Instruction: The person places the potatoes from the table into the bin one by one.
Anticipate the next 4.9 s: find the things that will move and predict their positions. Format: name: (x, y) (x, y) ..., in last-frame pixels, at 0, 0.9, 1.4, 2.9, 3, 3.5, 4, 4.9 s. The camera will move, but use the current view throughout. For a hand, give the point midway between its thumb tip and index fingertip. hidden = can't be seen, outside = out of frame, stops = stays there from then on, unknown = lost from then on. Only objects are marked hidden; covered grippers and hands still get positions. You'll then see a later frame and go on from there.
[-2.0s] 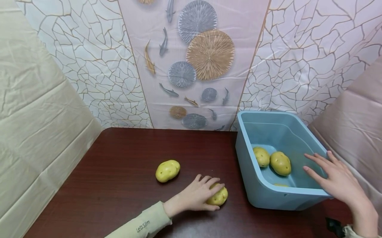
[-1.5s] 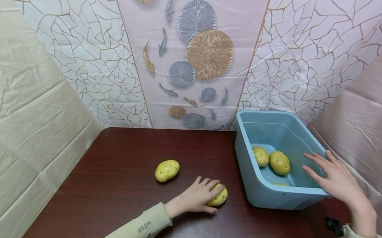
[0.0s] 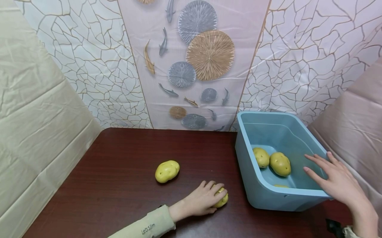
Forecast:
yellow potato: (217, 197) (217, 197) (215, 194) (219, 184) (219, 184) (222, 182) (225, 178) (236, 166)
left hand: (225, 200) (225, 199) (223, 195) (227, 186) (227, 185) (229, 184) (233, 180) (243, 168)

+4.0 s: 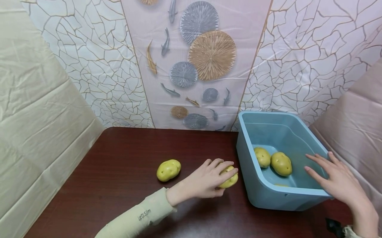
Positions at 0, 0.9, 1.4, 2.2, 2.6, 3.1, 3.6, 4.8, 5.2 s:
yellow potato: (226, 177) (237, 165) (243, 159) (259, 149) (269, 146) (281, 144) (291, 142) (297, 141) (296, 142)
left hand: (234, 179) (244, 167) (251, 161) (268, 153) (278, 150) (289, 150) (299, 147) (306, 145) (304, 145)

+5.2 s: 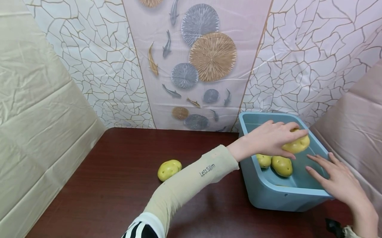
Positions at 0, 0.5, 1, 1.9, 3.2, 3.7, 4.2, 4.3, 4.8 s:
yellow potato: (295, 141) (294, 142) (295, 145) (266, 175) stops
left hand: (304, 145) (302, 146) (303, 149) (302, 145) (269, 151) (257, 155) (247, 162) (244, 163) (237, 171)

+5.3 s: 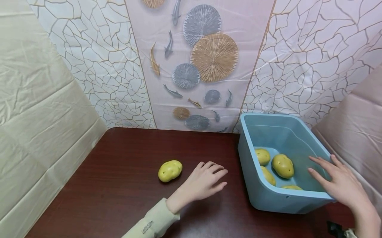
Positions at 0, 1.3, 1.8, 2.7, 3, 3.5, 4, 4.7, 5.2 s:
left hand: (230, 176) (203, 178) (195, 176) (185, 169) (185, 169) stops

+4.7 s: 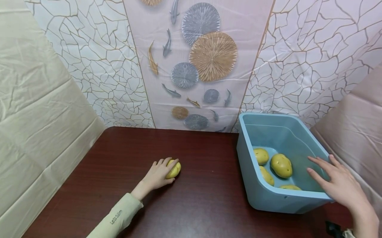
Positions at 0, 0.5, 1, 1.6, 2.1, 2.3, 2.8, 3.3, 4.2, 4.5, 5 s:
yellow potato: (171, 169) (171, 169) (171, 170) (173, 169) (175, 169) (176, 169) (179, 168) (182, 168) (195, 166) (199, 164) (206, 162)
left hand: (180, 168) (181, 168) (181, 170) (181, 170) (183, 170) (184, 170) (187, 169) (190, 169) (202, 168) (206, 166) (213, 164)

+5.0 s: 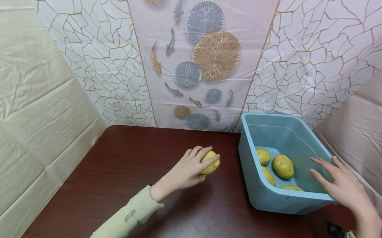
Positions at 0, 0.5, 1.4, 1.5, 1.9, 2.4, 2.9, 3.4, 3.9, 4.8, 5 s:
yellow potato: (208, 162) (219, 159) (239, 157) (241, 157) (247, 155) (255, 152) (272, 153) (278, 154) (276, 153) (290, 149) (291, 149)
left hand: (215, 164) (226, 162) (246, 160) (247, 160) (254, 158) (263, 156) (278, 156) (285, 157) (282, 156) (297, 154) (297, 154)
right hand: (313, 164) (313, 164) (313, 163) (313, 163) (313, 163) (313, 163) (313, 163) (315, 161) (322, 159) unknown

